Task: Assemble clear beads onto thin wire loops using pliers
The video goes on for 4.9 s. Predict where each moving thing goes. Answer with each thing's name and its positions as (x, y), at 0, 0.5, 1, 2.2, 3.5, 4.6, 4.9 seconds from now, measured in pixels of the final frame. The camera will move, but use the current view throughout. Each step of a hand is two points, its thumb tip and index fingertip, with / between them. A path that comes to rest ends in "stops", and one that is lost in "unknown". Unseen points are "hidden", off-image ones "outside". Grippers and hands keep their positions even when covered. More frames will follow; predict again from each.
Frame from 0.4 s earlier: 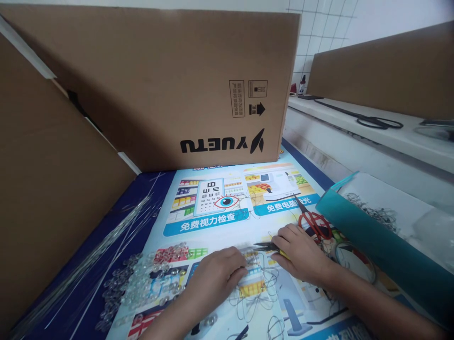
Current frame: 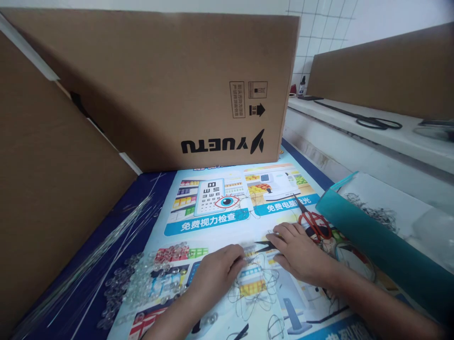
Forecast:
left hand: (242, 261)/(243, 263) (240, 260)/(241, 264) (235, 257)/(235, 265) (226, 280)/(232, 286) (229, 279)/(230, 287) (232, 283)/(225, 288) (230, 274)/(222, 281)
right hand: (277, 256)/(269, 237) (264, 308)/(250, 295) (262, 303)/(252, 295) (263, 308)/(243, 273) (268, 290)/(260, 288) outside (287, 316)/(287, 325)

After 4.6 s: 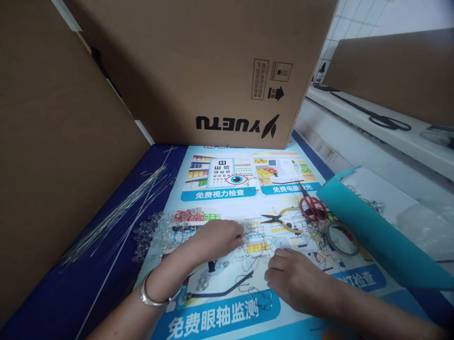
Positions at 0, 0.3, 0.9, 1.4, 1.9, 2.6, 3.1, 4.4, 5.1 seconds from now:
thin wire loop: hidden hidden hidden hidden hidden hidden hidden (234, 196) (257, 218)
left hand: (244, 240)/(237, 244) (242, 234)/(235, 239) (237, 230)/(236, 238) (240, 233)/(239, 228) (245, 226)/(245, 225) (242, 220)/(246, 222) (241, 220)/(244, 223) (233, 201)/(232, 197) (255, 221)/(255, 225)
right hand: (274, 282)/(278, 288) (287, 267)/(285, 273) (278, 282)/(277, 276) (272, 279)/(274, 278) (256, 278)/(248, 254) (260, 274)/(248, 253) (259, 271)/(249, 253) (246, 286)/(251, 282) (273, 273)/(270, 274)

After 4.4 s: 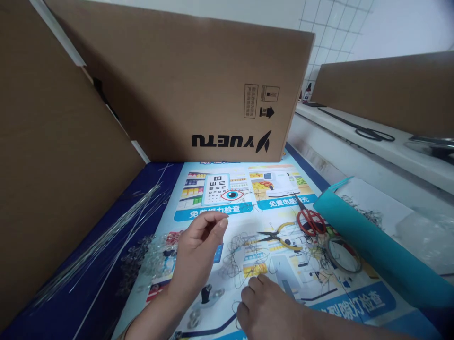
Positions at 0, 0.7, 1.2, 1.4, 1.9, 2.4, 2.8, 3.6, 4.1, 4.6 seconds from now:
yellow-handled pliers: (279, 235) (279, 235) (279, 235) (279, 235) (282, 235) (281, 235) (284, 233) (278, 250) (281, 247) (282, 247)
thin wire loop: (227, 216) (251, 238) (262, 269) (258, 252) (252, 239) (252, 236) (247, 232) (250, 236) (259, 250) (268, 263)
left hand: (225, 221)/(225, 217) (249, 242)/(250, 247) (259, 271)/(259, 283) (255, 253)/(253, 266) (249, 236)/(249, 246) (250, 238)/(250, 243) (245, 234)/(245, 239) (245, 238)/(248, 238) (254, 249)/(257, 256) (260, 264)/(268, 270)
right hand: (243, 318)/(249, 313) (272, 301)/(269, 302) (270, 281)/(267, 280) (278, 257)/(273, 259) (292, 242)/(287, 242) (282, 242)/(283, 227) (291, 235)/(287, 234) (276, 253)/(284, 262) (275, 257)/(276, 260) (275, 253)/(275, 257)

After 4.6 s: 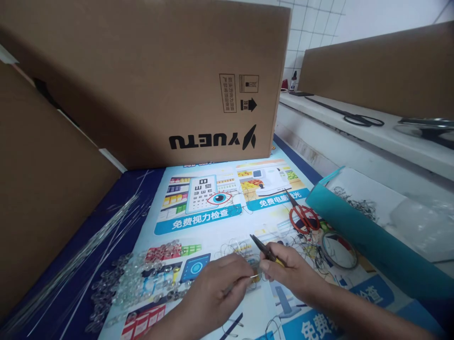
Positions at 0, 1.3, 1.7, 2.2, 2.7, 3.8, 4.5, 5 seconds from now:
yellow-handled pliers: (270, 254) (269, 269) (262, 271) (262, 273) (262, 275) (261, 273) (263, 272) (262, 269)
thin wire loop: (255, 276) (253, 272) (239, 251) (240, 251) (240, 253) (239, 258) (238, 260) (237, 254)
left hand: (245, 278)/(254, 285) (243, 273)/(251, 272) (231, 255)/(237, 251) (231, 266)/(241, 258) (231, 270)/(240, 260) (230, 267)/(237, 263) (230, 267)/(236, 268) (232, 255)/(237, 261)
right hand: (262, 262)/(264, 266) (261, 274)/(266, 281) (260, 269)/(262, 294) (261, 270)/(261, 293) (259, 272)/(261, 298) (261, 276)/(265, 291) (262, 278)/(265, 283) (262, 272)/(269, 284)

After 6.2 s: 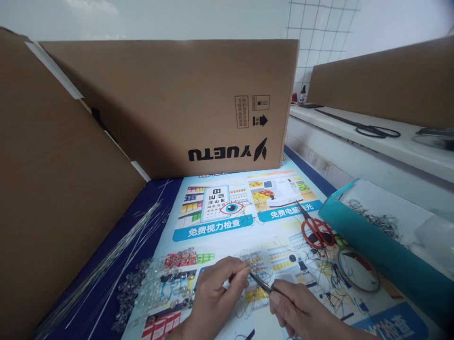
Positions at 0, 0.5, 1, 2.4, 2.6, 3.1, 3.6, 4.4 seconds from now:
thin wire loop: (250, 269) (249, 270) (249, 270) (249, 269) (249, 269) (249, 269) (244, 259) (250, 269)
left hand: (246, 271)/(250, 277) (245, 271)/(248, 281) (245, 270)/(248, 279) (244, 268)/(248, 273) (244, 269)/(249, 272) (244, 270)/(250, 273) (240, 262)/(243, 270) (244, 273)/(250, 271)

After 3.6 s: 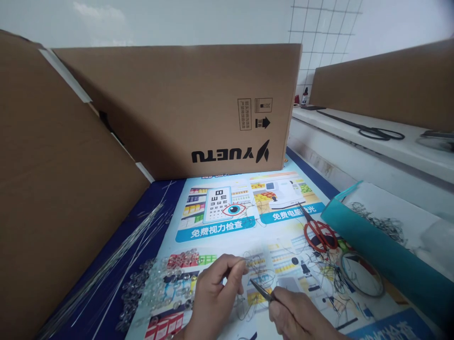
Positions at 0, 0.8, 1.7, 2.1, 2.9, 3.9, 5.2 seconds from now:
yellow-handled pliers: (270, 297) (271, 296) (272, 298) (270, 308) (272, 298) (271, 298) (278, 300)
thin wire loop: (247, 262) (252, 271) (252, 274) (243, 262) (252, 271) (251, 274) (253, 291)
left hand: (242, 264)/(246, 272) (247, 275)/(253, 274) (246, 279)/(252, 276) (239, 265)/(243, 271) (247, 274)/(253, 273) (246, 277)/(251, 274) (248, 272)/(251, 285)
right hand: (271, 301)/(277, 320) (271, 295)/(274, 320) (270, 302)/(278, 321) (269, 313)/(281, 329) (272, 297)/(273, 324) (270, 302)/(279, 322) (280, 308)/(281, 307)

